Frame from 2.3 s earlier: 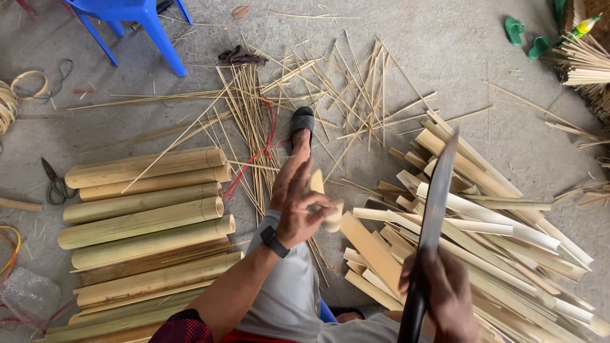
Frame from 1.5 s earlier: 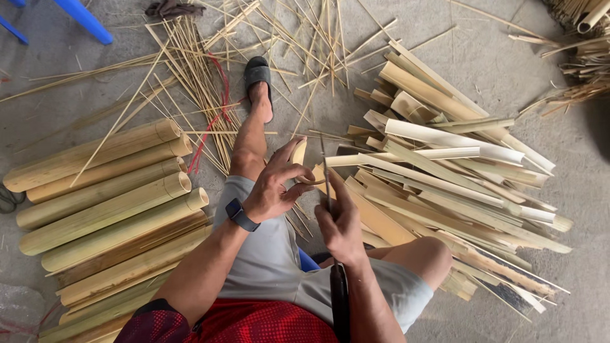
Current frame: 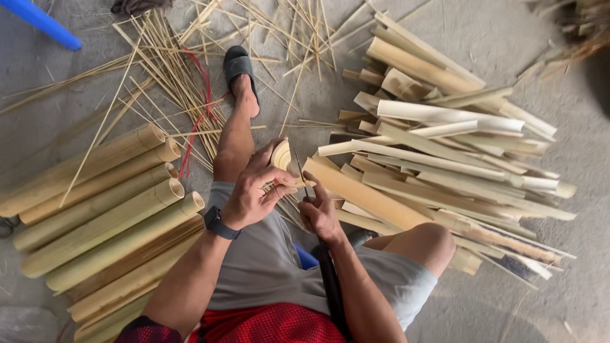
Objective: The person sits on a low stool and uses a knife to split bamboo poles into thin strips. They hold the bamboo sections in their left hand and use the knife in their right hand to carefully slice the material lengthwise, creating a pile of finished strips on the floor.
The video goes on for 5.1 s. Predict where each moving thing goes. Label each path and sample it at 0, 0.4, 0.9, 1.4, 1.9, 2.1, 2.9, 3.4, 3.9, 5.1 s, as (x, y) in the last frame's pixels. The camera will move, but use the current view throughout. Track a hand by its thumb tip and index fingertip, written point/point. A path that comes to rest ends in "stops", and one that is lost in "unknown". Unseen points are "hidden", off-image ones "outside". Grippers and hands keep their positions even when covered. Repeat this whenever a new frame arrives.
long knife with black handle: (310, 205) (316, 214) (308, 213) (305, 204) (314, 216) (309, 215) (309, 206) (307, 213) (311, 221) (332, 225)
curved bamboo section: (283, 164) (284, 165) (285, 167) (283, 168) (289, 174) (287, 174) (284, 171) (290, 174) (291, 180) (296, 175)
left hand: (293, 194)/(290, 185) (294, 192)/(295, 180) (296, 193)/(301, 181) (292, 196)/(288, 188) (295, 200)/(300, 193) (295, 198)/(298, 190) (295, 192)/(294, 184) (296, 197)/(299, 188) (299, 207)/(300, 197) (308, 195)/(305, 188)
right hand: (303, 209)/(307, 177) (310, 220)/(318, 173) (303, 219)/(313, 170) (299, 202)/(305, 178) (310, 224)/(324, 173) (307, 224)/(326, 171) (304, 206)/(321, 169) (306, 223)/(333, 171) (309, 233)/(339, 177) (326, 187)/(329, 176)

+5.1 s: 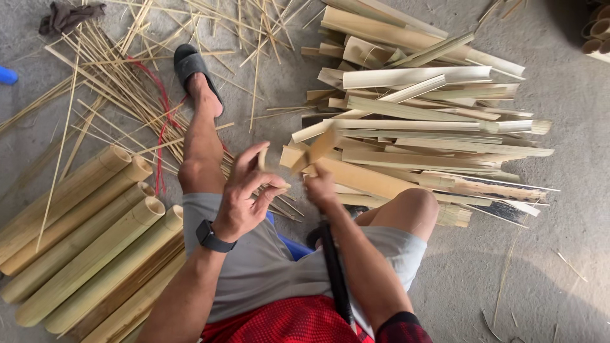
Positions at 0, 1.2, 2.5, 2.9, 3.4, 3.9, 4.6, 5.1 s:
long knife with black handle: (319, 210) (292, 205) (298, 191) (309, 194) (294, 196) (286, 181) (286, 200) (287, 215)
curved bamboo section: (265, 170) (253, 170) (263, 157) (267, 158) (261, 161) (255, 146) (254, 180) (270, 184)
narrow tan bamboo strip: (319, 148) (402, 118) stops
left hand: (282, 187)/(277, 181) (271, 185)/(275, 179) (276, 171)/(273, 163) (279, 175)/(279, 167) (277, 178)/(280, 169) (269, 165)/(268, 157) (271, 183)/(272, 174) (272, 197)/(275, 187)
right hand: (307, 174)/(308, 162) (287, 212)/(285, 167) (290, 192)/(288, 156) (299, 201)/(303, 154) (288, 204)/(294, 154) (282, 184)/(285, 144) (282, 206)/(295, 153) (284, 223)/(290, 166)

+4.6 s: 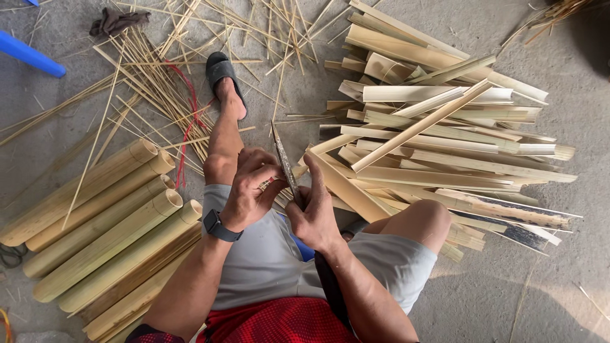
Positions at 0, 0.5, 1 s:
long knife with black handle: (298, 200) (298, 214) (295, 212)
curved bamboo section: (270, 178) (285, 182) (281, 176)
left hand: (286, 183)/(287, 174) (286, 195)/(289, 185) (284, 193)/(281, 185)
right hand: (295, 206)/(311, 156) (295, 222)/(305, 168) (292, 215)/(306, 165)

